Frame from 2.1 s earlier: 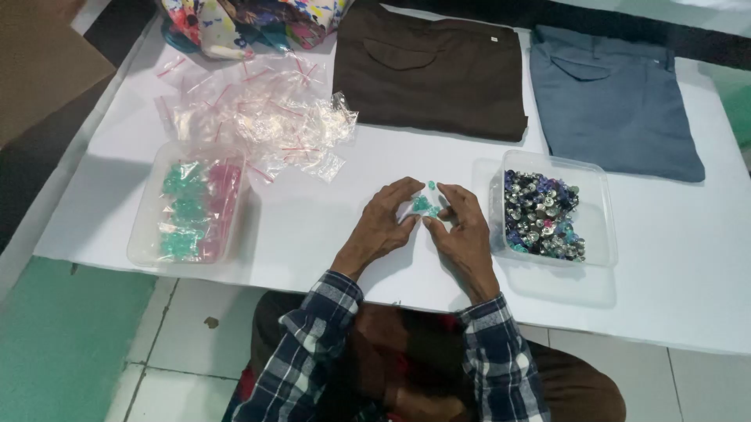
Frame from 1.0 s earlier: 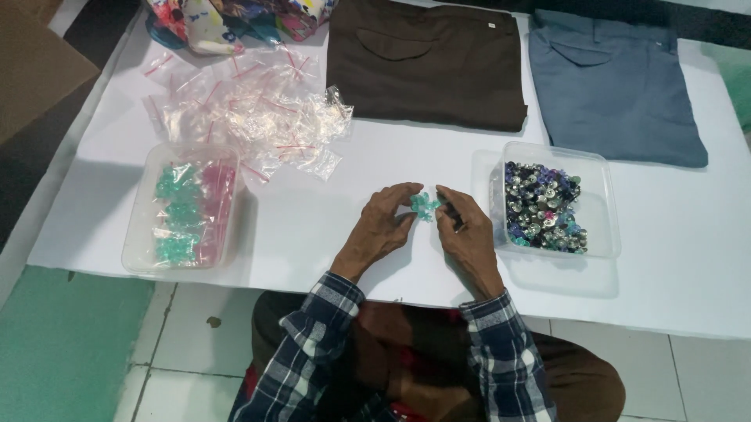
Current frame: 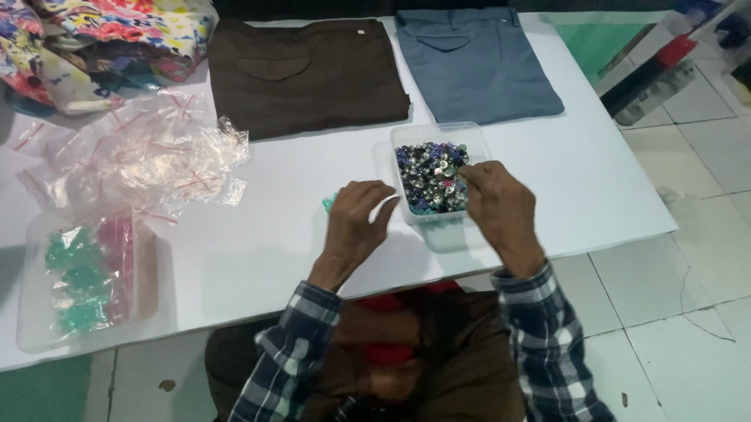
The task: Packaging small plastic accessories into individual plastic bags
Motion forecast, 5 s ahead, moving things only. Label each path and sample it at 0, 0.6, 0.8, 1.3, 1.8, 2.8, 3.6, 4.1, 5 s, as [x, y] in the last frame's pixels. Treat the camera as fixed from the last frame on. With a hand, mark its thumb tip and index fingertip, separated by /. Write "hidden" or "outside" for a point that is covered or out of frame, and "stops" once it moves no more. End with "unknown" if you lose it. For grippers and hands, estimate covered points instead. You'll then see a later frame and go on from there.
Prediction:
left hand: [397, 200]/[395, 192] [446, 180]/[455, 175] [447, 180]/[453, 170] [458, 171]/[457, 155] [453, 163]/[452, 148] [327, 227]/[323, 208] [298, 222]/[291, 206] [196, 214]/[189, 191] [192, 180]/[168, 163]
right hand: [471, 181]/[461, 175] [461, 182]/[456, 175] [467, 181]/[455, 164] [465, 172]/[453, 151] [458, 165]/[453, 152] [336, 222]/[345, 197] [334, 215]/[337, 194] [209, 196]/[211, 179] [234, 153]/[226, 160]

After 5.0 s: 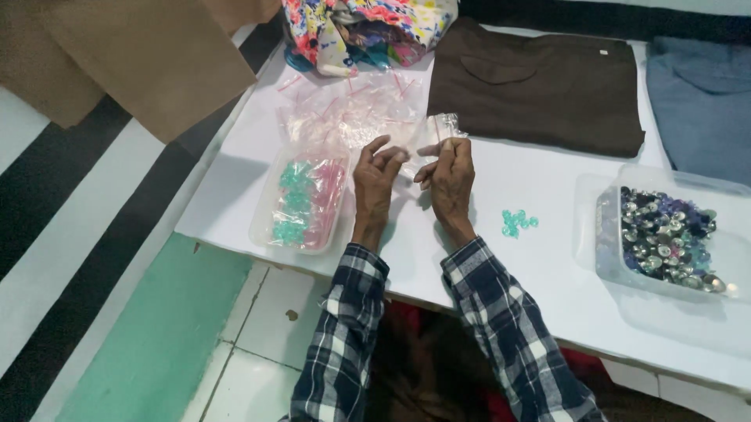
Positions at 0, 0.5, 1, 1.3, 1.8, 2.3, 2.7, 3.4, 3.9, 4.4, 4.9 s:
small clear zip bag with red seal: [412, 164] [411, 165] [414, 161] [417, 162] [436, 172] [476, 193] [492, 185] [478, 197] [502, 199] [500, 199] [497, 207]
left hand: [401, 155]/[386, 135] [390, 146]/[391, 142] [389, 144]/[388, 143] [390, 143]/[391, 142] [451, 170]/[439, 163] [469, 200]/[470, 187] [484, 188]/[487, 187] [469, 200]/[472, 192] [497, 206]/[505, 202] [483, 198]/[490, 194] [485, 203]/[494, 196]
right hand: [448, 142]/[437, 147] [439, 140]/[434, 139] [430, 148]/[434, 148] [434, 146]/[436, 143] [448, 177]/[446, 174] [508, 189]/[499, 183] [498, 187]/[516, 159] [495, 200]/[490, 189] [509, 195]/[510, 180] [514, 215]/[510, 193] [531, 225]/[504, 221]

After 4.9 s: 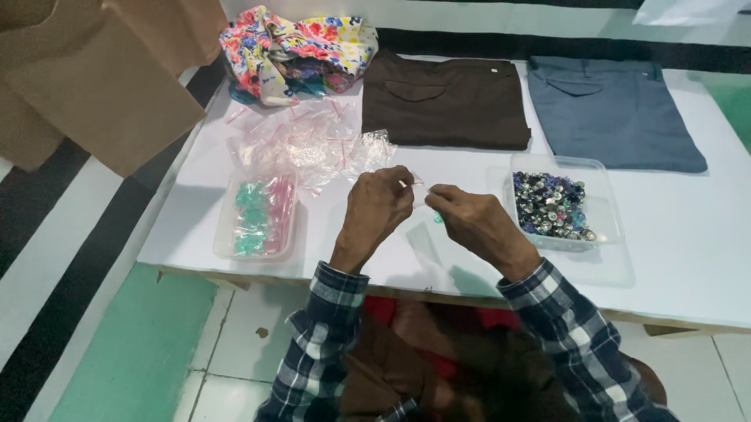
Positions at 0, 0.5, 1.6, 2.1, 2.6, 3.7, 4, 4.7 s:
small clear zip bag with red seal: [417, 191] [424, 206] [410, 214] [408, 203] [413, 195] [399, 215] stops
left hand: [407, 190]/[414, 184] [426, 216]/[428, 210] [406, 207]/[408, 207] [405, 197]/[406, 195] [413, 193]/[414, 190] [393, 207]/[397, 207] [393, 209]/[395, 207] [403, 212]/[402, 211]
right hand: [443, 201]/[423, 201] [447, 210]/[438, 206] [438, 209]/[432, 191] [416, 231]/[414, 230] [420, 220]/[422, 223] [449, 215]/[443, 203] [457, 209]/[455, 199] [443, 193]/[445, 185]

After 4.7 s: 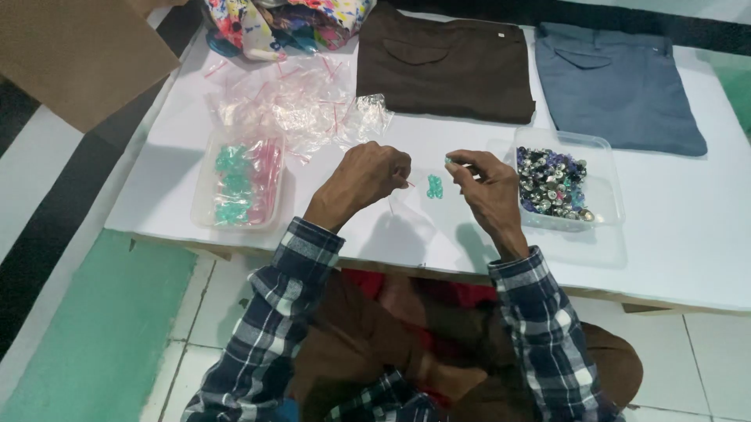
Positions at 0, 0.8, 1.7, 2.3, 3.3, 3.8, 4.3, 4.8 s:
bunch of teal plastic buttons: [434, 186] [434, 184] [433, 192] [433, 192] [396, 196] [394, 193] [394, 195] [399, 200]
right hand: [446, 166]/[448, 156] [437, 193]/[437, 173] [439, 171]/[438, 158] [424, 172]/[416, 165] [429, 162]/[430, 146] [433, 171]/[436, 159] [440, 196]/[438, 183] [422, 176]/[420, 155]

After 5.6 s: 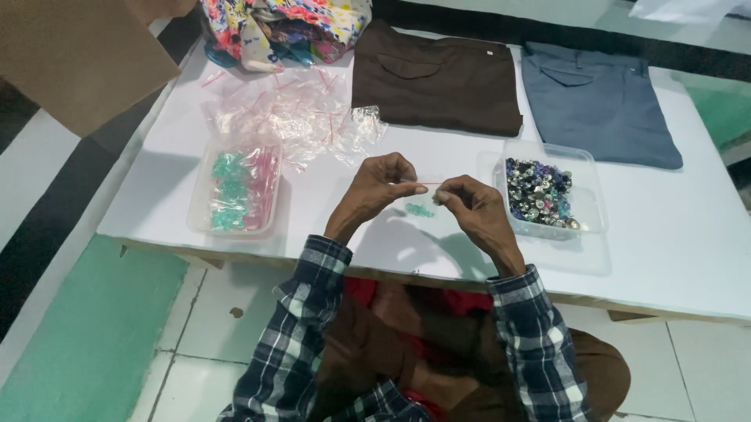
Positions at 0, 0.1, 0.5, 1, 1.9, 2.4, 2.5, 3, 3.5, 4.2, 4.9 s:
small clear zip bag with red seal: [421, 199] [420, 200] [412, 198] [410, 202] [416, 193] [307, 192] [273, 191] [234, 207] [231, 207] [241, 208] [244, 206]
bunch of teal plastic buttons: [418, 210] [417, 211] [409, 210] [407, 212] [412, 213] [279, 200] [242, 195] [212, 210] [213, 208] [229, 208] [234, 204]
left hand: [425, 190]/[417, 177] [428, 192]/[419, 178] [415, 187]/[413, 178] [416, 190]/[416, 185] [417, 209]/[411, 194] [286, 197]/[283, 178] [251, 193]/[232, 160] [209, 191]/[195, 158] [208, 186]/[214, 183] [207, 189]/[216, 163] [217, 187]/[229, 164]
right hand: [439, 197]/[437, 191] [436, 191]/[434, 182] [430, 187]/[429, 180] [426, 187]/[426, 182] [422, 178]/[424, 173] [324, 200]/[335, 189] [290, 202]/[301, 193] [227, 213]/[248, 206] [229, 216]/[236, 206] [247, 221]/[250, 200] [256, 224]/[260, 200]

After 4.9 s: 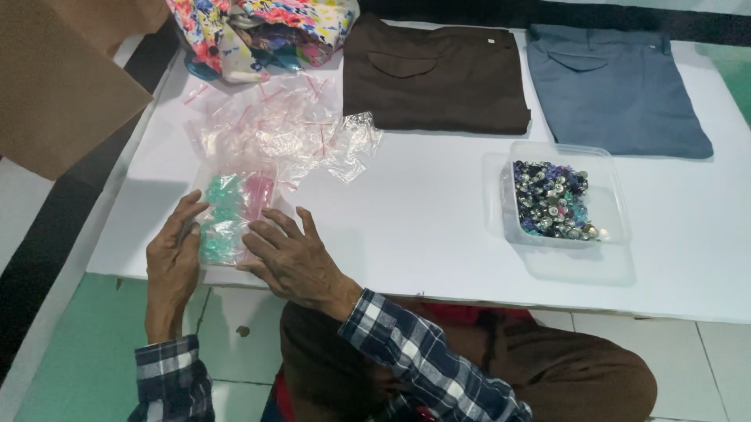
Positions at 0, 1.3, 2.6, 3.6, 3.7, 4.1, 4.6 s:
left hand: [195, 230]/[206, 204] [553, 219]/[568, 219] [540, 203]/[557, 190] [541, 209]/[546, 205] [539, 211]/[547, 203] [538, 212]/[553, 205] [540, 213]/[557, 205]
right hand: [241, 268]/[244, 239] [591, 211]/[580, 201] [581, 200]/[576, 196] [589, 203]/[587, 201] [582, 200]/[579, 198] [586, 200]/[580, 195] [566, 209]/[565, 206]

